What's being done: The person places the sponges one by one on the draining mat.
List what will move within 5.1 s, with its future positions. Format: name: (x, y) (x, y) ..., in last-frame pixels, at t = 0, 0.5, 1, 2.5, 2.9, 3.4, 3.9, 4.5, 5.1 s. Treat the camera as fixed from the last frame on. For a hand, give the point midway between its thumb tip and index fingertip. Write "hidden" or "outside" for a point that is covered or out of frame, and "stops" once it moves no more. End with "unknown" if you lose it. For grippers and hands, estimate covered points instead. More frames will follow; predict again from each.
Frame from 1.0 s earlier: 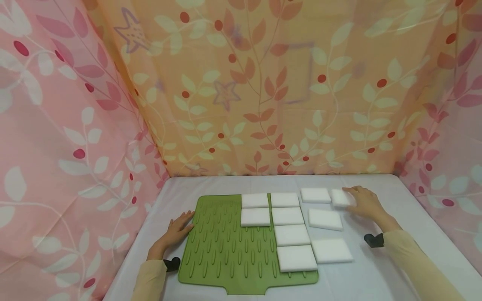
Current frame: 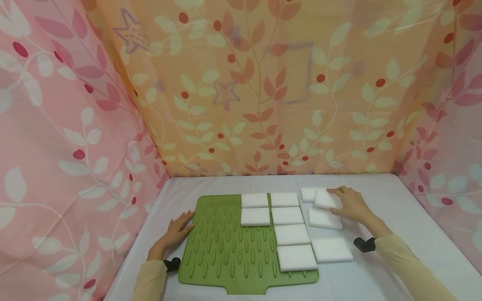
white rectangular sponge: (328, 199) (320, 203) (313, 204) (284, 214) (277, 217) (266, 222) (259, 229) (256, 233) (256, 234)
right hand: (329, 201) (320, 204) (313, 206) (282, 215) (274, 219) (263, 224) (256, 231) (252, 235) (251, 237)

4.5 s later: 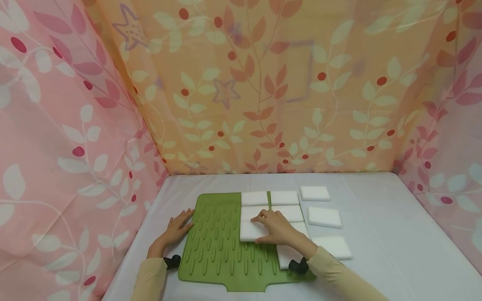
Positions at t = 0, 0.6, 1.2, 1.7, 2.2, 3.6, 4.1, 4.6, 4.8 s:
right hand: (252, 233) (251, 235) (253, 235) (261, 232) (274, 225) (311, 228) (321, 235) (326, 242) (329, 245)

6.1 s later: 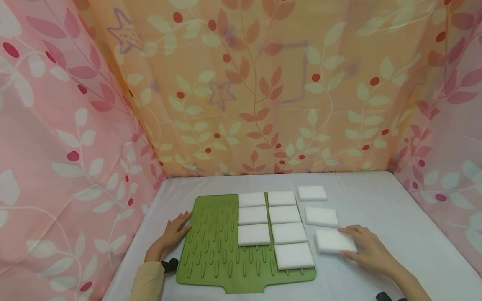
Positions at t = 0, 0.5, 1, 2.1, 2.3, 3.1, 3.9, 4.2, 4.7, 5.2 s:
white rectangular sponge: (336, 242) (328, 236) (314, 237) (286, 238) (282, 241) (262, 249) (253, 257) stops
right hand: (340, 243) (333, 239) (318, 239) (289, 240) (284, 242) (263, 250) (255, 259) (255, 259) stops

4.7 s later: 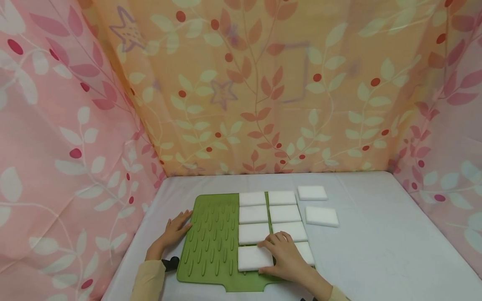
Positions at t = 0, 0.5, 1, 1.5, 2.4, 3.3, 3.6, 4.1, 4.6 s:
white rectangular sponge: (322, 216) (322, 216) (322, 216) (322, 216) (322, 216) (323, 216) (322, 215) (322, 211) (312, 202)
right hand: (258, 261) (258, 261) (269, 250) (290, 234) (321, 220) (333, 218) (332, 218) (333, 215) (321, 207)

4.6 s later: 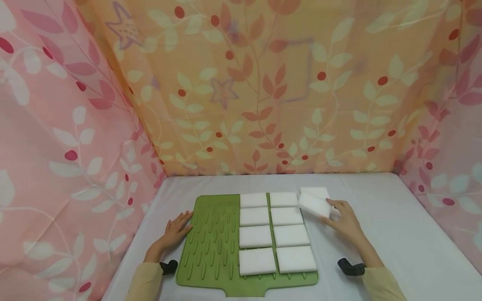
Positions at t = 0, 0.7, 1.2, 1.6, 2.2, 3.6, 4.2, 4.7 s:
white rectangular sponge: (315, 206) (295, 198) (285, 198) (278, 194) (259, 197) (226, 206) (219, 212) (219, 213)
right hand: (324, 210) (304, 203) (293, 201) (286, 197) (266, 198) (232, 206) (224, 212) (225, 212)

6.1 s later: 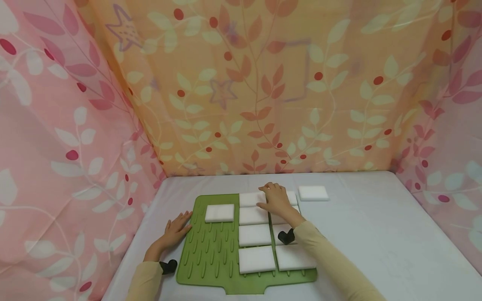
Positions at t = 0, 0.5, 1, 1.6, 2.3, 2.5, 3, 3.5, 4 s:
right hand: (257, 197) (273, 194) (288, 194) (299, 194) (312, 194) (314, 193) stops

